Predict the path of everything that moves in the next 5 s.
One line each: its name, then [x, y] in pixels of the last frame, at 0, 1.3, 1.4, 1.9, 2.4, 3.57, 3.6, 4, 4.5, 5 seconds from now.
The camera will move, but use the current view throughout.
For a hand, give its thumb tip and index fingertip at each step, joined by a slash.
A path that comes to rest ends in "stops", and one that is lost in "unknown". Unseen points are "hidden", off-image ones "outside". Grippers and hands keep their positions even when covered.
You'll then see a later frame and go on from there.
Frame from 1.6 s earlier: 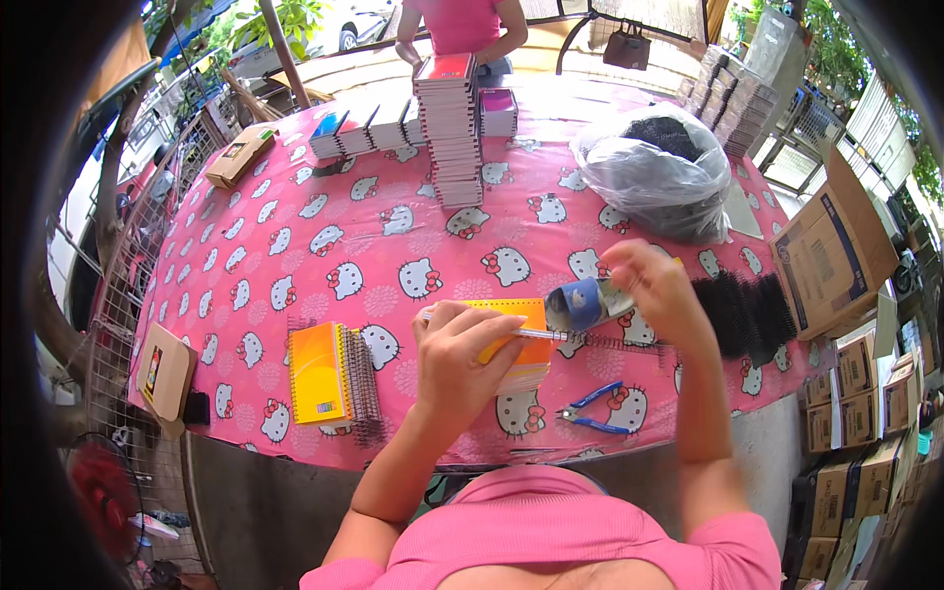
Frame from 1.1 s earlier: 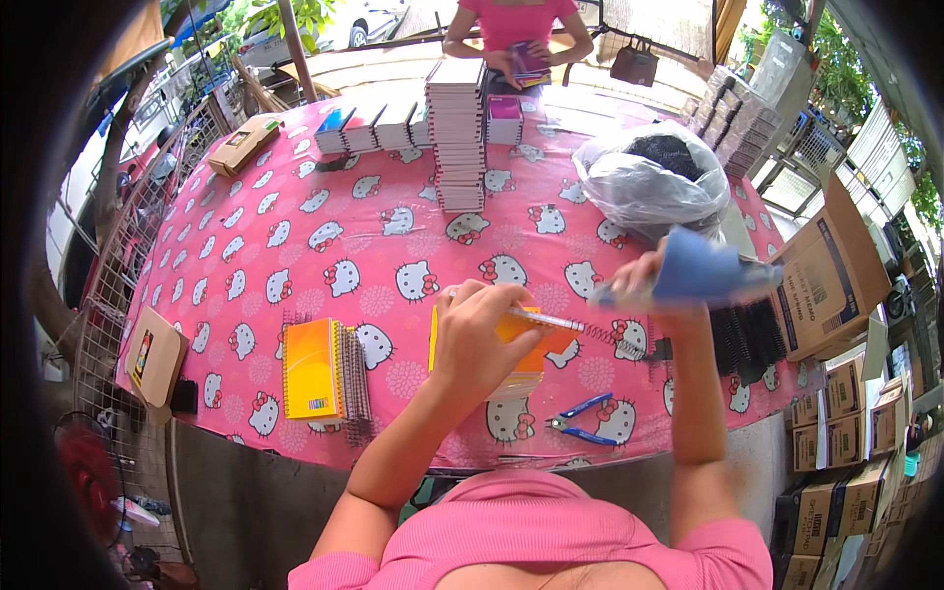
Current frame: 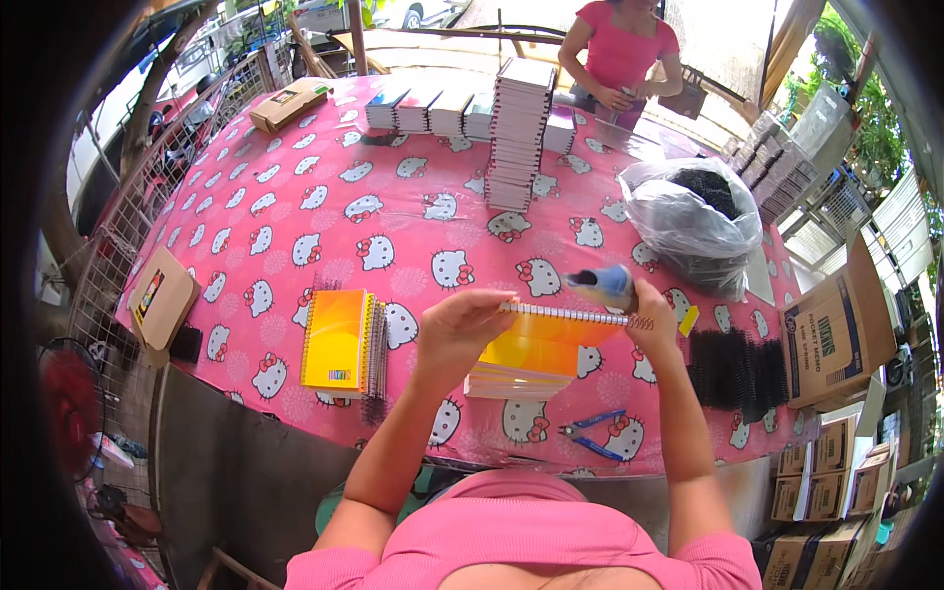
blue slide sandal: [605, 286] [628, 322] [628, 322] [628, 322] [628, 322] [628, 322] [628, 322] [628, 322] [628, 322] [707, 324]
blue-handled cutting pliers: [590, 432] [564, 424] [575, 415] [601, 429] stops
yellow-orange notebook: [549, 338] [557, 330] [566, 329] [341, 349] [342, 329] stops
yellow-orange notebook: [514, 321] [514, 321] [514, 321] [514, 321] [531, 339] [558, 341] [556, 342] [550, 341] [544, 349] [561, 344]
black spiral binding coil: [578, 316] [576, 343] [570, 333] [359, 351] hidden [361, 340] stops
black spiral binding coil: hidden hidden hidden hidden [677, 350] [633, 351] [633, 351] [618, 349] [626, 365] [629, 362]
left hand: [512, 321]/[509, 293] [548, 380]/[556, 371] [513, 353]/[518, 341] [370, 281]/[379, 257] [536, 316]/[536, 298] [555, 344]/[550, 328] [555, 345]/[551, 329] [556, 346]/[550, 323] [551, 356]/[548, 338] [573, 352]/[569, 321]
right hand: [624, 312]/[628, 294] [578, 422]/[561, 420] [576, 423]/[576, 408] [650, 365]/[662, 358] [658, 356]/[663, 350] [606, 348]/[604, 331] [606, 347]/[605, 331] [593, 351]/[601, 335] [617, 333]/[623, 309] [633, 329]/[630, 306]

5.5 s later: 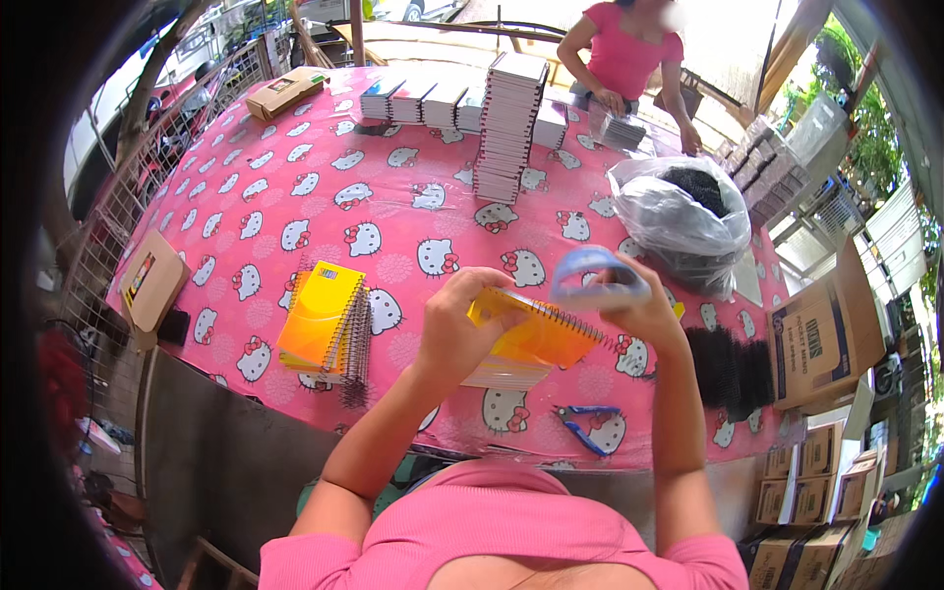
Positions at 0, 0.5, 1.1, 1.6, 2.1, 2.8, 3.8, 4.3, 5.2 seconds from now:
blue slide sandal: [597, 280] [557, 273] [591, 316] stops
blue-handled cutting pliers: [584, 422] [584, 422] [584, 422] [551, 404] [567, 408] [579, 412] stops
yellow-orange notebook: [534, 330] [529, 332] [530, 300] [514, 321] [397, 319] [329, 318] [333, 326] [327, 318] [334, 316]
black spiral binding coil: [568, 322] [549, 323] [550, 293] [544, 333] [449, 329] [356, 323] [356, 334] hidden hidden
left hand: [517, 311]/[508, 278] [489, 310]/[488, 285] [518, 331]/[510, 317] [512, 375]/[512, 362] [335, 327]/[320, 330] [287, 345]/[284, 334] [361, 285]/[347, 273] [365, 322]/[296, 259] [372, 322]/[333, 264]
right hand: [601, 299]/[605, 272] [578, 294]/[569, 260] [588, 379]/[607, 345] [544, 416]/[562, 380] [553, 429]/[564, 397] [574, 421]/[591, 400] stops

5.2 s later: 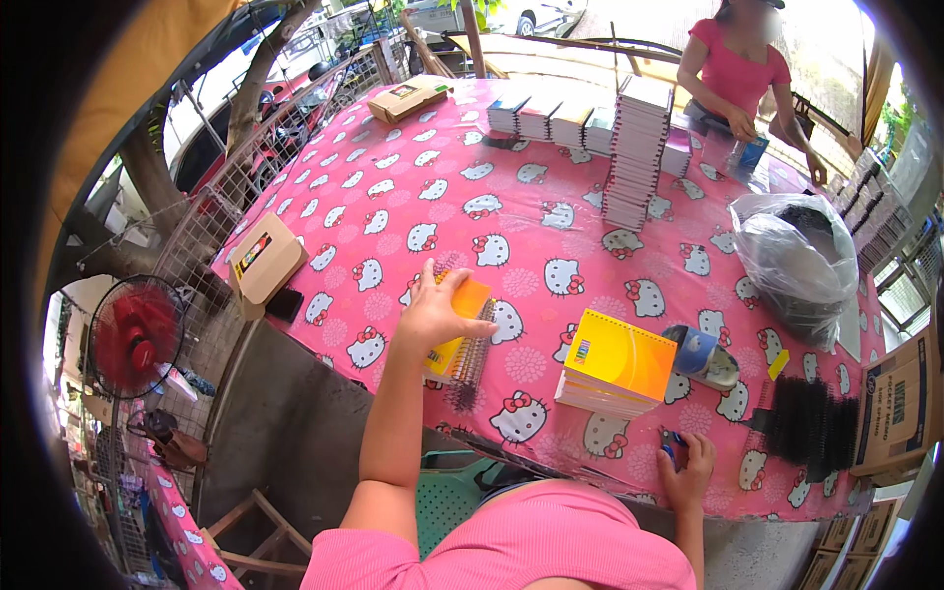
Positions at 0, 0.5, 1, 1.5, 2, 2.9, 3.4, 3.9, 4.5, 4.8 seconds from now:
yellow-orange notebook: [621, 354] [621, 354] [621, 354] [621, 354] [621, 354] [643, 353] [637, 351] [633, 365] stops
black spiral binding coil: hidden hidden hidden hidden [762, 408] [716, 385] [720, 375] hidden hidden hidden
left hand: [491, 333]/[458, 272] [498, 310]/[450, 267] [490, 277]/[480, 280] [492, 273]/[476, 286] [604, 307]/[601, 288] [656, 355]/[662, 350] [655, 366]/[662, 356] [663, 376]/[664, 349] [662, 371]/[663, 355] [663, 368]/[663, 351]
right hand: [662, 455]/[684, 436] [662, 454]/[684, 436] [662, 454]/[685, 436] [662, 455]/[685, 435] [741, 411]/[760, 402] [706, 393]/[715, 376] [698, 378]/[705, 363] [691, 380]/[701, 367] [677, 370]/[681, 356] [715, 353]/[718, 328]

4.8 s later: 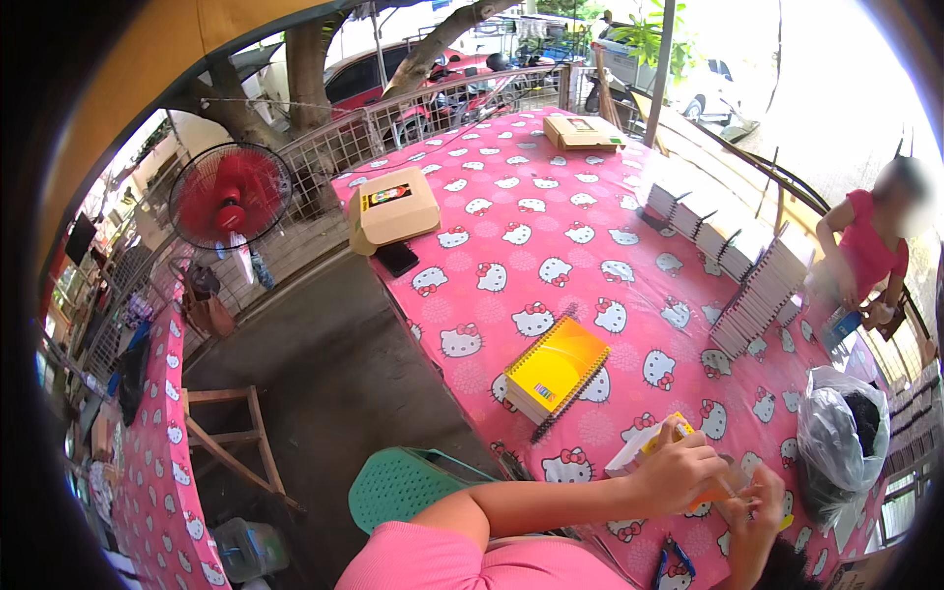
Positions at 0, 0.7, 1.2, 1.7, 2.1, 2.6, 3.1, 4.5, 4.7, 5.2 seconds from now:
blue slide sandal: hidden [759, 477] [784, 474] [748, 461] [739, 455] [731, 491] stops
blue-handled cutting pliers: [673, 558] [673, 558] [673, 558] [673, 558] [673, 558] [673, 558] [673, 558] [696, 541] [680, 563] [695, 568]
yellow-orange notebook: [693, 469] [691, 466] [703, 472] [694, 473] [698, 473] [699, 471] [697, 469] [704, 443] [611, 348] [556, 361]
black spiral binding coil: hidden [733, 513] [735, 510] [717, 480] [711, 470] [710, 464] [712, 463] [700, 442] [605, 348] [563, 374]
left hand: [712, 486]/[720, 473] [698, 490]/[707, 467] [704, 484]/[715, 456] [676, 447]/[688, 425] [668, 448]/[683, 425] [668, 449]/[680, 426] [677, 453]/[685, 435] [667, 445]/[670, 430] [600, 317]/[603, 294] [592, 365]/[611, 324]
right hand: [754, 492]/[765, 473] [754, 501]/[764, 490] [761, 474]/[764, 460] [737, 464]/[749, 441] [746, 480]/[755, 470] [748, 488]/[771, 461] [709, 516]/[738, 494] [674, 548]/[692, 532] [671, 562]/[695, 551] [724, 500]/[740, 491]

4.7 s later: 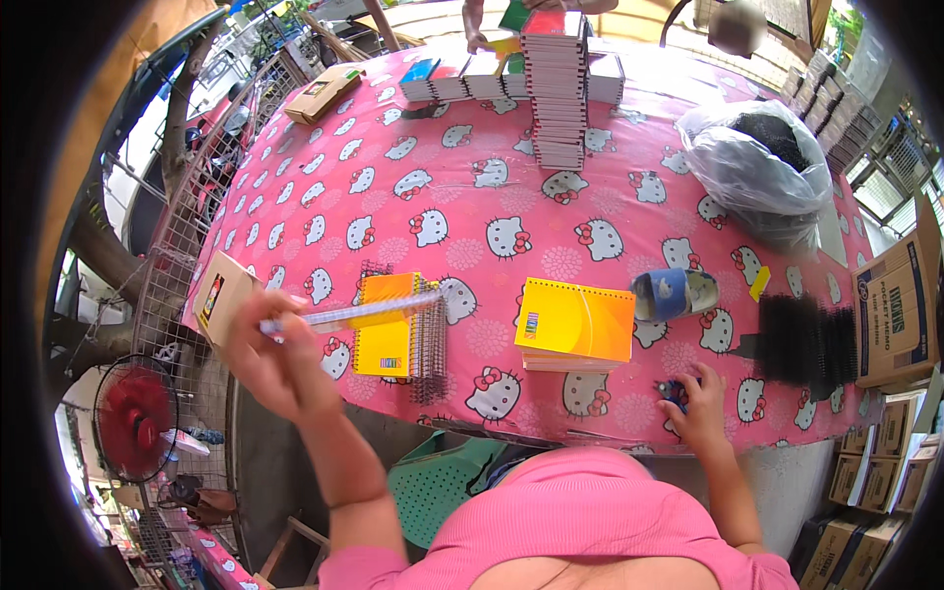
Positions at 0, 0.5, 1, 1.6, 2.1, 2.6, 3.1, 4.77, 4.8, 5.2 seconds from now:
blue slide sandal: [673, 294] [673, 294] [673, 294] [673, 294] [673, 294] [673, 294] [673, 294] [644, 257] [627, 272] [621, 232]
yellow-orange notebook: [354, 311] [385, 326] stops
yellow-orange notebook: [575, 319] [575, 319] [607, 315] [590, 324] [595, 316] [593, 318] [591, 318] [592, 327] [588, 333] [592, 320]
black spiral binding coil: [361, 308] [409, 326] stops
black spiral binding coil: hidden hidden hidden hidden [751, 323] [687, 332] [673, 334] [638, 315] [617, 327] [615, 297]
left hand: [310, 303]/[296, 284] [419, 300]/[409, 249] [476, 313]/[425, 231] [555, 331]/[530, 277] [599, 320]/[602, 304] [611, 326]/[599, 308] [611, 326]/[603, 302] [546, 309]/[535, 280] [544, 308]/[534, 279] [538, 312]/[535, 286]
right hand: [669, 393]/[683, 369] [659, 317]/[672, 295] [635, 315]/[649, 298] [600, 325]/[616, 311] [748, 317]/[764, 315] [664, 334]/[662, 310] [649, 330]/[650, 305] [640, 283]/[619, 243] [635, 286]/[612, 246] [661, 259]/[656, 225]

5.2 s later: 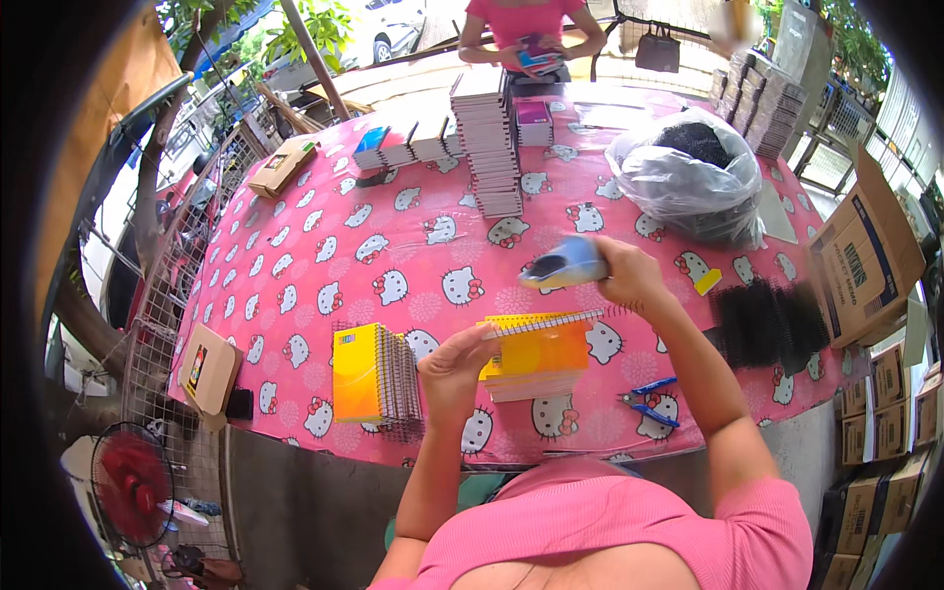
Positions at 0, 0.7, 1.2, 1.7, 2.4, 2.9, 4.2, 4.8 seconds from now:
blue slide sandal: [565, 264] [613, 303] stops
blue-handled cutting pliers: [647, 400] [647, 400] [644, 406] [582, 396] [634, 388] [641, 397] stops
yellow-orange notebook: [541, 344] [517, 350] [521, 318] [532, 336] [339, 368] [355, 369] stops
yellow-orange notebook: [572, 321] [572, 321] [572, 321] [572, 321] [572, 321] [538, 329] [461, 374] [532, 339]
black spiral binding coil: [561, 320] [510, 326] [556, 318] [554, 343] [314, 366] [330, 371] stops
black spiral binding coil: hidden hidden hidden hidden hidden hidden [730, 309] [619, 330]
left hand: [493, 345]/[487, 322] [504, 338]/[498, 319] [540, 372]/[541, 366] [536, 383]/[538, 370] [324, 404]/[318, 404] [339, 399]/[311, 386] [558, 341]/[552, 328] [558, 343]/[544, 330]
right hand: [604, 280]/[594, 251] [534, 345]/[531, 319] [638, 416]/[652, 383] [573, 412]/[584, 378] [630, 377]/[638, 351] [598, 315]/[608, 305] [731, 316]/[734, 310] [619, 334]/[611, 311]

